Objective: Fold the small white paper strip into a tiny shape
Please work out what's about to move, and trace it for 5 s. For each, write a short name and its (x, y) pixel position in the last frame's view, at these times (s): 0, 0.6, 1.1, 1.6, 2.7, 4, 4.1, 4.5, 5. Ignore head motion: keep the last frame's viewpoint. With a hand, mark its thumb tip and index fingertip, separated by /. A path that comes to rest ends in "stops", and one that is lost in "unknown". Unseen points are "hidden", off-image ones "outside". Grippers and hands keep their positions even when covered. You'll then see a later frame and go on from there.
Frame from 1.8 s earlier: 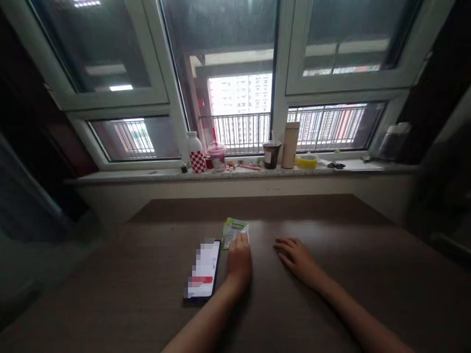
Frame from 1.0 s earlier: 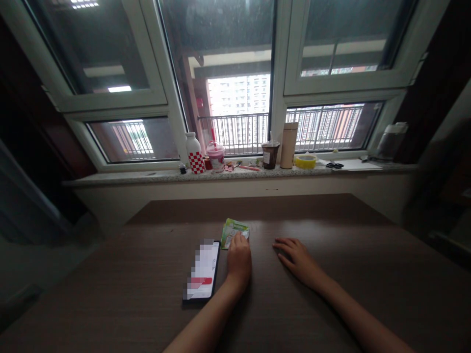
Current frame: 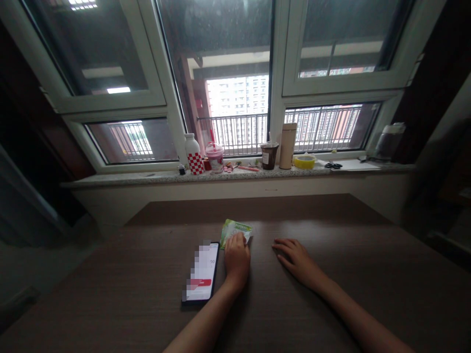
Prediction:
green and white paper wrapper: (239, 234) (259, 236) (265, 250) (275, 258) (276, 259) (277, 255) (276, 255) (272, 253) (276, 255)
left hand: (242, 243)/(247, 243) (250, 251)/(261, 247) (272, 264)/(269, 261) (266, 260)/(272, 257) (274, 261)/(268, 242) (281, 270)/(279, 259) (283, 275)/(278, 258) (273, 267)/(274, 260) (268, 258)/(270, 262)
right hand: (279, 256)/(272, 247) (285, 251)/(277, 236) (284, 261)/(272, 256) (279, 262)/(273, 253) (280, 262)/(279, 239) (299, 268)/(278, 248) (296, 268)/(278, 251) (287, 264)/(282, 261) (287, 252)/(284, 255)

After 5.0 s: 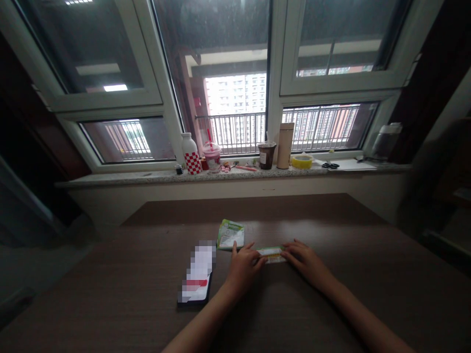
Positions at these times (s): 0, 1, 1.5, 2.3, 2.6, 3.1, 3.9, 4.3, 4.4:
left hand: (264, 258)/(266, 262) (266, 259)/(271, 259) (266, 260)/(270, 259) (273, 269)/(276, 263) (274, 274)/(280, 270) (268, 264)/(271, 258) (267, 264)/(270, 254) (268, 265)/(271, 252) (268, 265)/(274, 252)
right hand: (282, 252)/(280, 255) (282, 250)/(278, 250) (281, 260)/(278, 258) (279, 254)/(273, 248) stops

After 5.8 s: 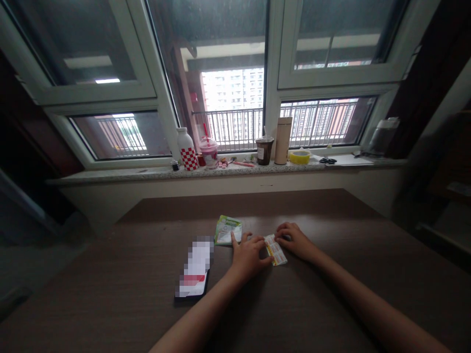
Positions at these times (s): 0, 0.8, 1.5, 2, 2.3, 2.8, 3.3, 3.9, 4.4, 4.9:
right hand: (276, 239)/(275, 240) (281, 248)/(274, 241) (288, 264)/(278, 243) (283, 251)/(278, 246) (280, 254)/(277, 248) (281, 246)/(278, 245) (280, 239)/(277, 236) (278, 241)/(273, 236) (272, 238)/(271, 236) (274, 246)/(270, 237)

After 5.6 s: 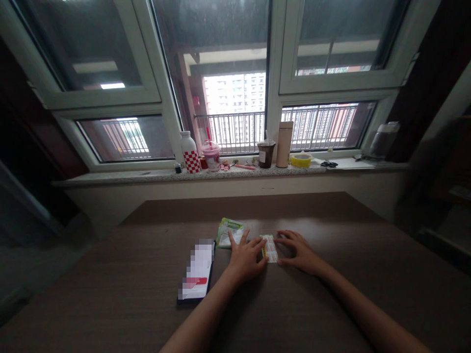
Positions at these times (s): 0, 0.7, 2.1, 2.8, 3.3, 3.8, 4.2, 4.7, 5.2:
right hand: (278, 260)/(274, 241) (279, 246)/(275, 245) (276, 248)/(273, 240) (278, 263)/(274, 239) (279, 253)/(277, 253) (278, 244)/(275, 243) (277, 238)/(274, 236) (277, 239)/(275, 237) (276, 249)/(274, 238)

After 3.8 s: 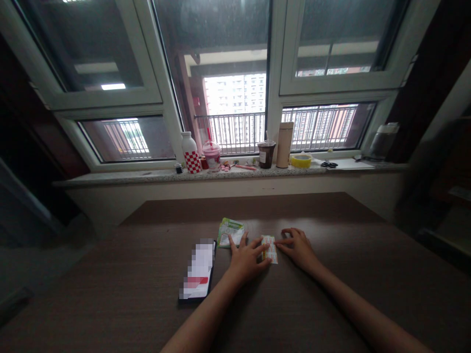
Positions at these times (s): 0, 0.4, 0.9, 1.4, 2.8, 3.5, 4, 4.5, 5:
left hand: (272, 261)/(271, 246) (272, 261)/(271, 246) (272, 260)/(271, 246) (272, 260)/(271, 245) (270, 266)/(268, 250) (271, 261)/(269, 254) (270, 262)/(263, 236) (271, 263)/(268, 241) (270, 260)/(270, 245)
right hand: (278, 244)/(276, 242) (277, 238)/(275, 236) (277, 239)/(275, 237) (276, 249)/(274, 238) (277, 263)/(273, 253) (274, 261)/(273, 259) (275, 254)/(275, 255) (285, 249)/(286, 245) (282, 255)/(273, 247)

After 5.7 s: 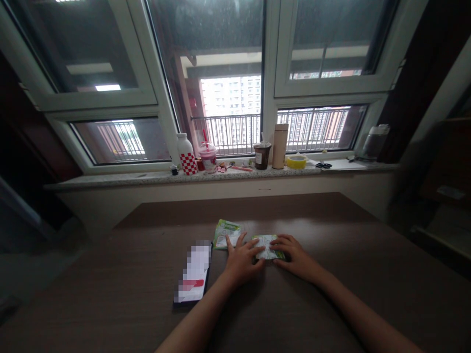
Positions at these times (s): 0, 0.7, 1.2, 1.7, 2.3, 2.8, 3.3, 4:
left hand: (265, 260)/(267, 250) (259, 247)/(260, 240) (258, 249)/(263, 240) (261, 250)/(264, 248) (261, 250)/(264, 246) (264, 251)/(264, 245) (266, 256)/(269, 253) (260, 251)/(261, 249)
right hand: (274, 262)/(269, 250) (276, 249)/(273, 247) (275, 244)/(271, 242) (274, 248)/(271, 246) stops

